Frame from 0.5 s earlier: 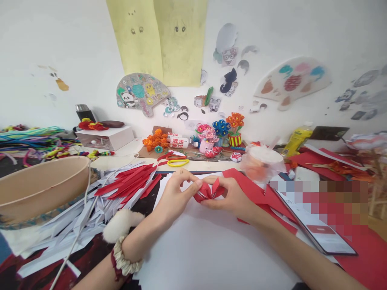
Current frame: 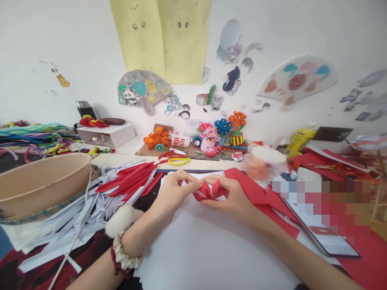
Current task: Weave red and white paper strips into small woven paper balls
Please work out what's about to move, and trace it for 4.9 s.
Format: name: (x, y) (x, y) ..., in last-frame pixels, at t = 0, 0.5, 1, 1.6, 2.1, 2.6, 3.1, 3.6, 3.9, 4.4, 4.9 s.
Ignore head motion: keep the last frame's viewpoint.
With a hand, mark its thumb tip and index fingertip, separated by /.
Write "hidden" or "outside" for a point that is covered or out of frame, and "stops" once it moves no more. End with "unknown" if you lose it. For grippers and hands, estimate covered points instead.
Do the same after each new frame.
red and white woven paper ball: (209, 191) (210, 190) (212, 185) (203, 181) (199, 184) (198, 184) (199, 182) (202, 184) (202, 184) (205, 184) (206, 188)
left hand: (206, 181)/(201, 189) (212, 192)/(213, 186) (204, 185)/(209, 186) (201, 192)/(197, 201) (200, 195)/(198, 204) (199, 199)/(195, 210) (199, 191)/(199, 197) (201, 193)/(198, 201) (199, 191)/(201, 196) (201, 182)/(202, 186) (203, 179)/(203, 189)
right hand: (201, 202)/(205, 197) (201, 199)/(197, 181) (201, 193)/(201, 174) (207, 192)/(206, 190) (208, 192)/(212, 204) (207, 196)/(212, 207) (207, 191)/(205, 194) (209, 191)/(208, 198) (210, 190)/(207, 198) (207, 185)/(206, 187) (208, 183)/(207, 187)

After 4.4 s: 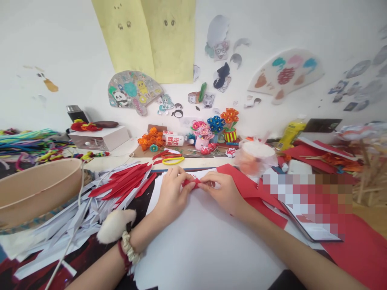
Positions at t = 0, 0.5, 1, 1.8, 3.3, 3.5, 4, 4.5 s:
left hand: (193, 181)/(194, 185) (193, 178)/(194, 188) (196, 179)/(198, 187) (196, 178)/(191, 189) (197, 178)/(193, 185) (194, 175)/(193, 186) (197, 181)/(195, 180) (200, 196)/(201, 191)
right hand: (199, 184)/(198, 186) (199, 182)/(199, 185) (201, 183)/(201, 187) (191, 202)/(185, 185) (193, 200)/(189, 189) (192, 199)/(188, 182) (194, 197)/(197, 168) (200, 192)/(198, 177)

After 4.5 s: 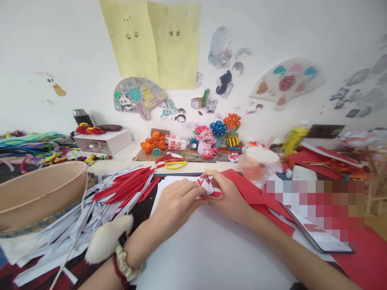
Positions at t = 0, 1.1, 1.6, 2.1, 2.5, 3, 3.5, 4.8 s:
red and white woven paper ball: (207, 188) (197, 182) (197, 188) (197, 186) (196, 185) (196, 186) (197, 185) (207, 190)
left hand: (204, 201)/(205, 197) (199, 193)/(198, 198) (200, 201)/(198, 207) (198, 199)/(198, 204) (197, 196)/(197, 198) (199, 201)/(195, 209) (200, 197)/(200, 197) (204, 186)/(199, 192)
right hand: (203, 198)/(201, 182) (205, 188)/(206, 187) (205, 196)/(210, 208) (206, 196)/(208, 206) (205, 193)/(204, 197) (206, 194)/(208, 203) (207, 193)/(202, 199) (200, 201)/(194, 183)

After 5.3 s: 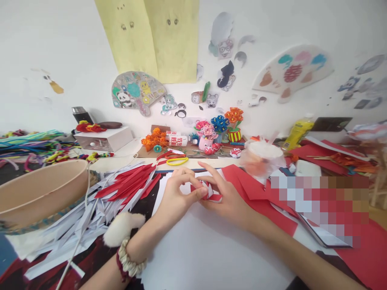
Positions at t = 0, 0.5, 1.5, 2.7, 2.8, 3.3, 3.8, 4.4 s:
red and white woven paper ball: (207, 190) (210, 185) (207, 189) (204, 178) (205, 178) (203, 188) (201, 189) (197, 190)
left hand: (211, 184)/(203, 194) (206, 194)/(208, 196) (206, 185)/(202, 192) (201, 188)/(203, 191) (201, 190)/(205, 192) (197, 188)/(198, 198) (203, 184)/(200, 194) (197, 179)/(195, 187)
right hand: (198, 199)/(198, 164) (205, 195)/(203, 162) (206, 204)/(199, 166) (207, 178)/(197, 169) (208, 178)/(197, 167) (204, 185)/(191, 181) (204, 184)/(193, 187) (205, 184)/(193, 191)

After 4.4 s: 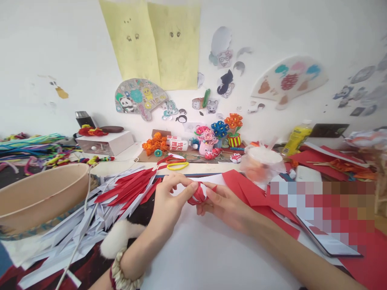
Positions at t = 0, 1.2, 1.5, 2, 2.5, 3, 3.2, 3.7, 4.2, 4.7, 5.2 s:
red and white woven paper ball: (198, 194) (205, 187) (205, 187) (204, 190) (204, 192) (205, 192) (204, 191) (205, 185) (204, 189) (206, 197) (206, 199)
left hand: (199, 183)/(196, 191) (202, 188)/(202, 194) (201, 190)/(201, 198) (204, 188)/(203, 199) (200, 186)/(200, 198) (200, 184)/(202, 198) (200, 184)/(200, 196) (202, 189)/(199, 189) (204, 189)/(200, 194) (206, 192)/(202, 199) (207, 188)/(202, 197)
right hand: (207, 189)/(195, 196) (208, 190)/(201, 171) (208, 194)/(201, 170) (208, 189)/(197, 183) (209, 192)/(200, 195) (208, 194)/(199, 193) (209, 191)/(199, 190) (203, 200)/(197, 176) (213, 201)/(196, 176) (208, 198)/(205, 204) (208, 203)/(207, 207)

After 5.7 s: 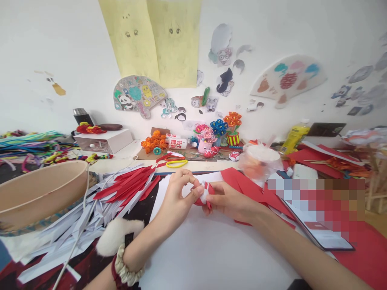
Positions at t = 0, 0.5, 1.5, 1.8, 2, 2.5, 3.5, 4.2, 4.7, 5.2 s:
red and white woven paper ball: (204, 195) (205, 188) (198, 189) (199, 188) (201, 188) (201, 187) (201, 191) stops
left hand: (203, 186)/(199, 192) (212, 204)/(205, 193) (197, 197)/(204, 199) (202, 193)/(197, 192) (204, 195)/(202, 194) (200, 193)/(203, 194) (200, 210)/(194, 217) (201, 207)/(194, 217) (199, 203)/(196, 212) (200, 207)/(195, 219)
right hand: (203, 199)/(201, 200) (205, 189)/(204, 195) (204, 198)/(203, 193) (207, 194)/(209, 201) (205, 194)/(208, 202) (205, 194)/(202, 194) (205, 207)/(209, 212) (207, 206)/(211, 217) (209, 196)/(211, 206) (209, 201)/(214, 213)

